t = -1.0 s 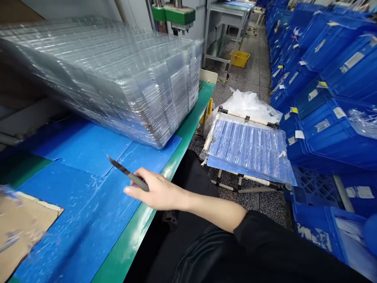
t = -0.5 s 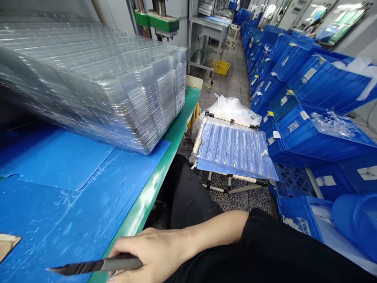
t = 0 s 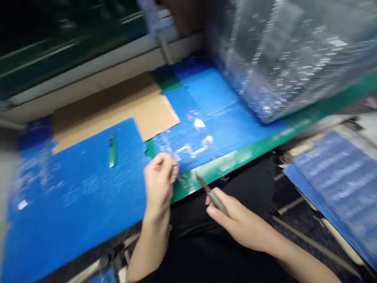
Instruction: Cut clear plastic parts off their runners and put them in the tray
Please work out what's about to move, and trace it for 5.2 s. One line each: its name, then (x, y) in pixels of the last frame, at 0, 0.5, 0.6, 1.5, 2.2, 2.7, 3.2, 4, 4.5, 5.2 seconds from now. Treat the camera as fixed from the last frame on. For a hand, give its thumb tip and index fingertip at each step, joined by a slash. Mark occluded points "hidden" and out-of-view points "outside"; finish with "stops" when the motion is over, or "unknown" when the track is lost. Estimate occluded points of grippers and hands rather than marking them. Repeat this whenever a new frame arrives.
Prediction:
grey-handled cutting pliers: (212, 196) (193, 195) (193, 195) (191, 195) (195, 193) (198, 193) (201, 190) (235, 188) (238, 186) (212, 186)
clear plastic runner with attached part: (194, 148) (202, 164) (202, 165) (201, 166) (204, 165) (207, 166) (210, 163) (215, 147) (225, 123) (205, 164)
clear plastic part: (167, 151) (168, 171) (167, 171) (166, 173) (172, 171) (176, 170) (179, 169) (180, 156) stops
left hand: (174, 153)/(177, 162) (168, 171)/(173, 184) (168, 172)/(173, 184) (167, 173)/(172, 185) (173, 170)/(177, 183) (176, 170)/(180, 183) (179, 168)/(183, 180) (190, 133)/(184, 128) (224, 137)/(215, 135) (197, 166)/(193, 175)
right hand: (205, 206)/(207, 209) (188, 207)/(194, 212) (188, 207)/(194, 212) (186, 207)/(191, 212) (190, 205)/(194, 211) (194, 205)/(199, 212) (196, 206)/(205, 211) (236, 198)/(239, 208) (238, 192)/(234, 207) (212, 193)/(221, 208)

